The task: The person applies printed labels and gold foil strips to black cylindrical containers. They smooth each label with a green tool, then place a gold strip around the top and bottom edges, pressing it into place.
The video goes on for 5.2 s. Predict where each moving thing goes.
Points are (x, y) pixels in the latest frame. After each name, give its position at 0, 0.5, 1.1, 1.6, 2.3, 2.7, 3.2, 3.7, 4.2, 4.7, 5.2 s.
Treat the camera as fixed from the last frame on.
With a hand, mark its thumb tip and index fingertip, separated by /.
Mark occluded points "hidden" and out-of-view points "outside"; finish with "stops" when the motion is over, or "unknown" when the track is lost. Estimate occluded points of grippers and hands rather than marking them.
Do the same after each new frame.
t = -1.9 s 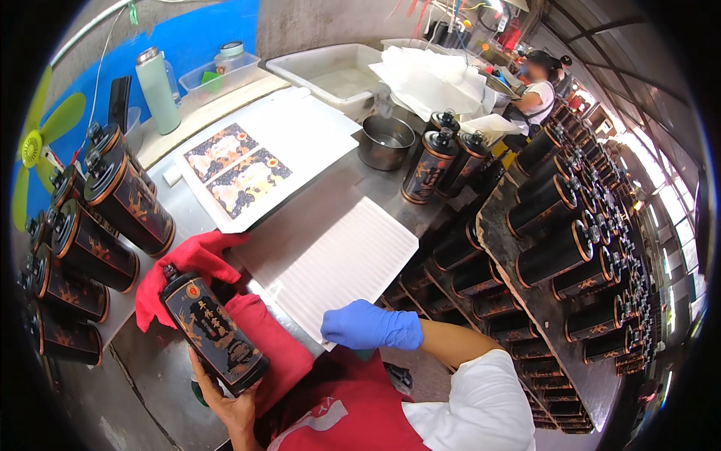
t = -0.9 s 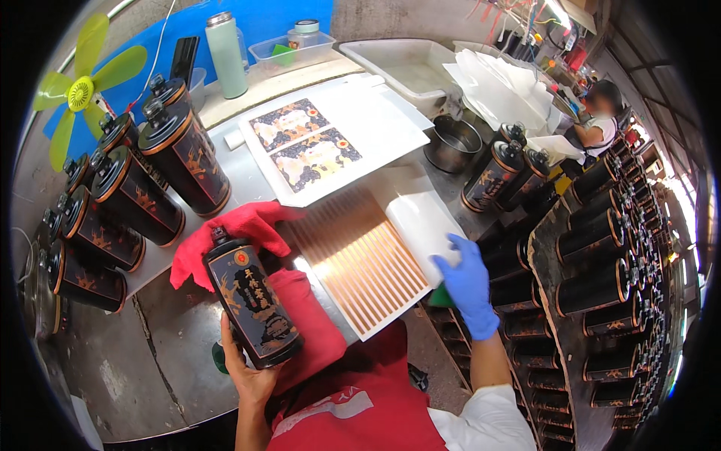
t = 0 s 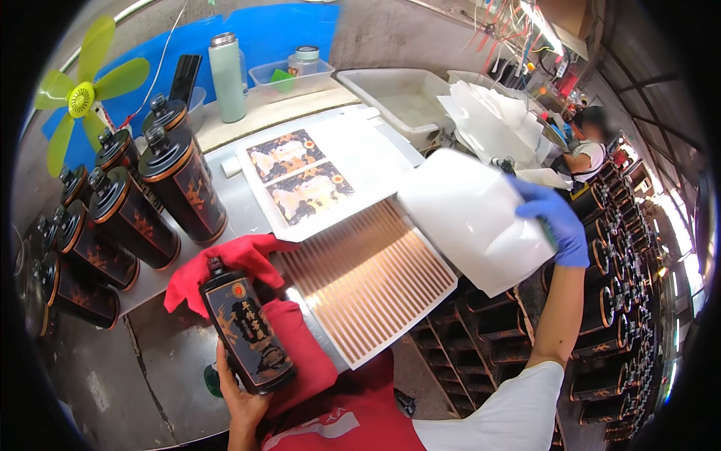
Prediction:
black bottle with printed label: (248, 329) (249, 327) (251, 325) (247, 327) (249, 326) (253, 327) (264, 323) (248, 327) (240, 326) stops
white cover sheet: (473, 220) (508, 128) (495, 122) stops
green squeegee: (549, 235) (533, 179) (458, 303) (458, 302) (468, 280) (464, 271) (460, 255) (402, 313) (404, 309) (358, 267) (364, 264)
gold foil strip: hidden hidden hidden hidden hidden hidden (406, 230) (298, 316) (278, 320) (258, 273) (263, 273)
left hand: (276, 376)/(218, 342) (280, 377)/(220, 339) (277, 380)/(221, 338) (275, 375)/(221, 339) (279, 375)/(222, 339) (282, 375)/(223, 338) (278, 372)/(235, 342) (277, 391)/(234, 342) (233, 349)/(242, 351) (210, 297)/(209, 296) (215, 295)/(209, 294)
right hand: (521, 209)/(500, 180) (528, 148)/(525, 154) (460, 276)/(456, 286) (455, 273)/(456, 278) (448, 263)/(450, 263) (443, 256)/(447, 258) (430, 233)/(425, 234) (341, 310)/(331, 299) (346, 283)/(338, 275) (316, 247)/(321, 247) (324, 244)/(329, 246)

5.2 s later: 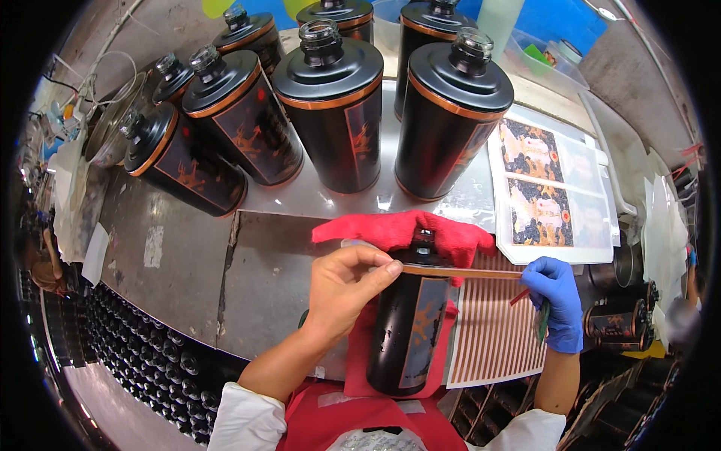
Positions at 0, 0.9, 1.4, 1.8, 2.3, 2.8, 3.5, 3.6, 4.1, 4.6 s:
green squeegee: (543, 321) (544, 320) (540, 315) (541, 318) (538, 324) (518, 326) (478, 325) (480, 325) (504, 324) (490, 322)
gold foil strip: (460, 272) (464, 272) (461, 264) (452, 263) (438, 265) (431, 268) (412, 266) stops
left hand: (398, 269)/(390, 264) (400, 262)/(385, 257) (396, 278)/(378, 263) (401, 378)/(413, 342) (407, 380)/(429, 356) (407, 385)/(427, 355) (416, 399)/(420, 347) (421, 397)/(430, 354) (388, 345)/(370, 288) (429, 264)/(383, 201)
right hand: (524, 276)/(524, 278) (526, 275)/(526, 276) (523, 273)/(524, 275) (524, 272)/(525, 274) (516, 279)/(517, 280) (489, 277)/(486, 280) (443, 269)/(449, 273) (444, 268)/(450, 271) (488, 270)/(480, 279) (489, 317)/(487, 285)

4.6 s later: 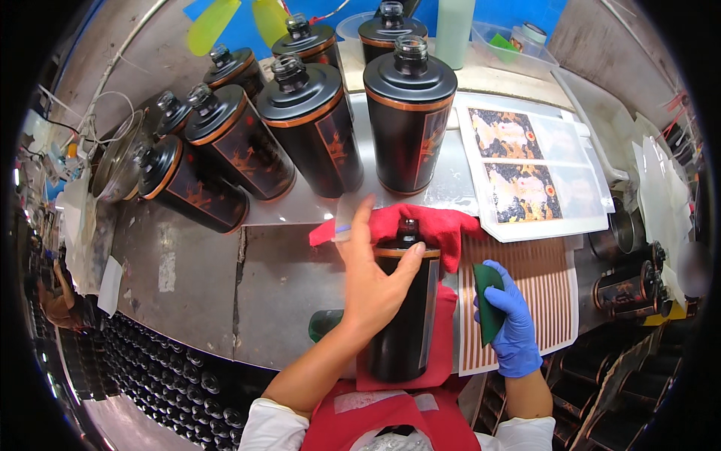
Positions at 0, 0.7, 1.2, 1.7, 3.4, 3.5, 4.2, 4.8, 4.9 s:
black bottle with printed label: (403, 309) (405, 305) (394, 294) (396, 296) (399, 294) (404, 293) (398, 306) stops
green squeegee: (488, 301) (452, 269) (422, 258) (429, 256) (492, 286) (499, 284) (426, 256) (534, 320) (544, 366)
gold foil strip: (406, 253) (404, 247) (386, 245) (391, 246) (407, 253) (413, 252) (390, 248) (414, 246) (411, 246)
left hand: (418, 250)/(369, 199) (415, 376)/(378, 305) (411, 364)/(414, 329) (418, 373)/(428, 341) (446, 331)/(467, 285) (448, 346)/(465, 301) (411, 374)/(372, 314) (392, 358)/(368, 303) (386, 353)/(368, 303)
right hand: (486, 295)/(481, 266) (452, 258)/(461, 234) (429, 254)/(442, 226) (440, 250)/(454, 222) (497, 276)/(506, 250) (502, 273)/(512, 247) (429, 256)/(442, 224) (552, 313)/(554, 295) (572, 339)/(559, 353)

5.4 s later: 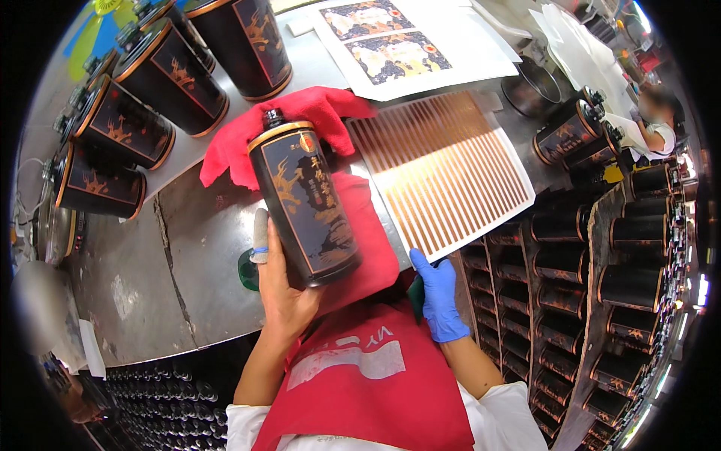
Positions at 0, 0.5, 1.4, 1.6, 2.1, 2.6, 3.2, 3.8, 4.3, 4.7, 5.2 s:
green squeegee: (417, 295) (458, 336) hidden hidden (511, 269) (508, 245) (507, 243) (496, 234) (457, 263) (443, 276) (427, 287)
gold foil strip: (281, 132) (276, 132) (266, 137) (266, 137) (266, 137) (266, 137) (266, 137) (263, 138) (280, 131) stops
gold foil strip: (385, 197) (410, 245) (400, 250) (384, 339) (386, 276) (399, 250) (403, 249) (402, 247) (364, 269) (356, 276) (341, 284)
left hand: (324, 268)/(269, 217) (335, 267)/(277, 213) (339, 298)/(278, 237) (389, 355)/(400, 295) (312, 309)/(307, 309) (321, 284)/(315, 286) (330, 282)/(305, 273) (366, 304)/(298, 243) (333, 282)/(259, 227) (346, 276)/(288, 223) (352, 278)/(303, 209)
right hand: (413, 251)/(419, 252) (443, 303)/(429, 288) (444, 290)/(448, 287) (421, 345)/(426, 336) (471, 237)/(473, 232) (476, 211)/(479, 212) (475, 210)/(478, 211) (460, 208)/(464, 209) (416, 238)/(422, 236) (396, 251)/(402, 251) (380, 280)/(383, 278)

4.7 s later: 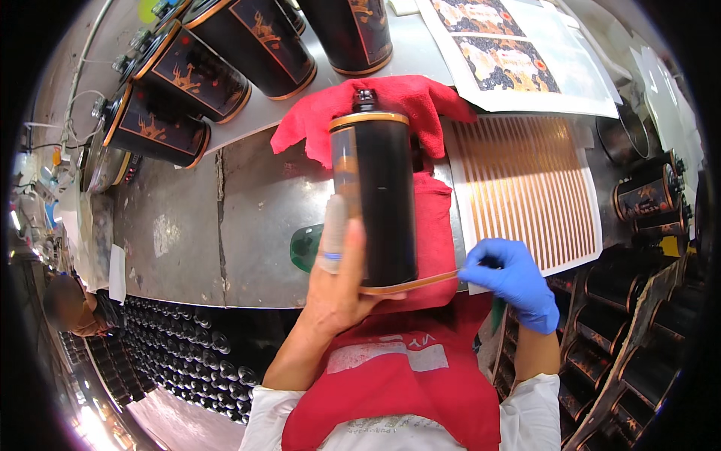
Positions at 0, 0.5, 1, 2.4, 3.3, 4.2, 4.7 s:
green squeegee: (497, 312) (478, 320) (456, 329) (455, 326) (468, 301) (427, 302) (420, 305)
gold foil strip: (411, 285) (396, 296) (382, 289) (382, 284) (402, 291) (380, 288) (386, 289)
left hand: (403, 285)/(359, 217) (408, 288)/(380, 206) (400, 303)/(339, 211) (395, 282)/(339, 200) (408, 294)/(392, 211) (388, 288)/(342, 209) (376, 276)/(382, 214)
right hand: (460, 273)/(465, 274) (438, 304)/(441, 301) (420, 285)/(423, 282) (419, 275)/(423, 276) (465, 292)/(481, 265) (427, 292)/(437, 263) (421, 296)/(434, 268)

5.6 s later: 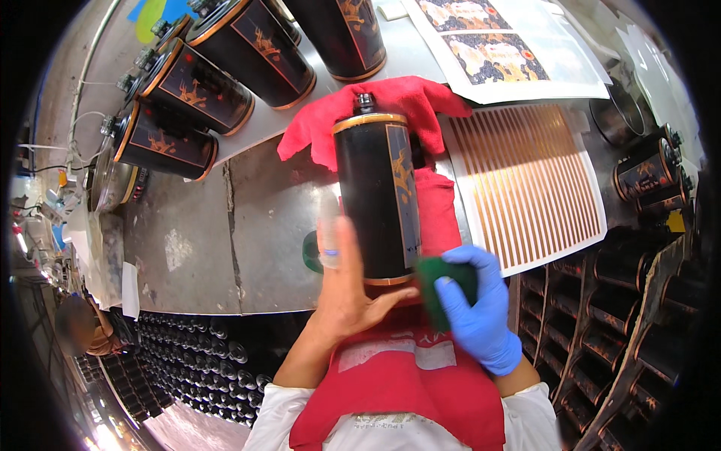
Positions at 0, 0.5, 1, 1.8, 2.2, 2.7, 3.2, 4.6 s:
black bottle with printed label: (379, 194) (395, 195) (412, 188) (189, 179) (174, 195) stops
green squeegee: (444, 289) (496, 227) (449, 112) (177, 172) (176, 205) (344, 331) (468, 275) (559, 156)
gold foil strip: (370, 118) (376, 125) (377, 126) (168, 177) (151, 198) stops
gold foil strip: (389, 281) (409, 274) (446, 256) (214, 198) (203, 210) stops
plain black bottle: hidden hidden hidden hidden (227, 332) (214, 395) (395, 210) (394, 194)
printed label: (496, 58) (496, 58) (496, 58) (496, 58) (496, 58) (496, 58) (496, 58) (546, 102)
left hand: (401, 274)/(341, 205) (407, 289)/(350, 212) (389, 262)/(338, 210) (218, 331)/(202, 337) (227, 321)/(221, 326) (215, 409)/(206, 406) (348, 122)/(355, 102) (404, 247)/(350, 171)
right hand: (440, 283)/(451, 255) (489, 170)/(488, 186) (383, 102)/(388, 95) (149, 172)/(153, 158) (146, 199)/(139, 184) (305, 314)/(277, 269) (435, 233)/(427, 206) (569, 107)/(574, 113)

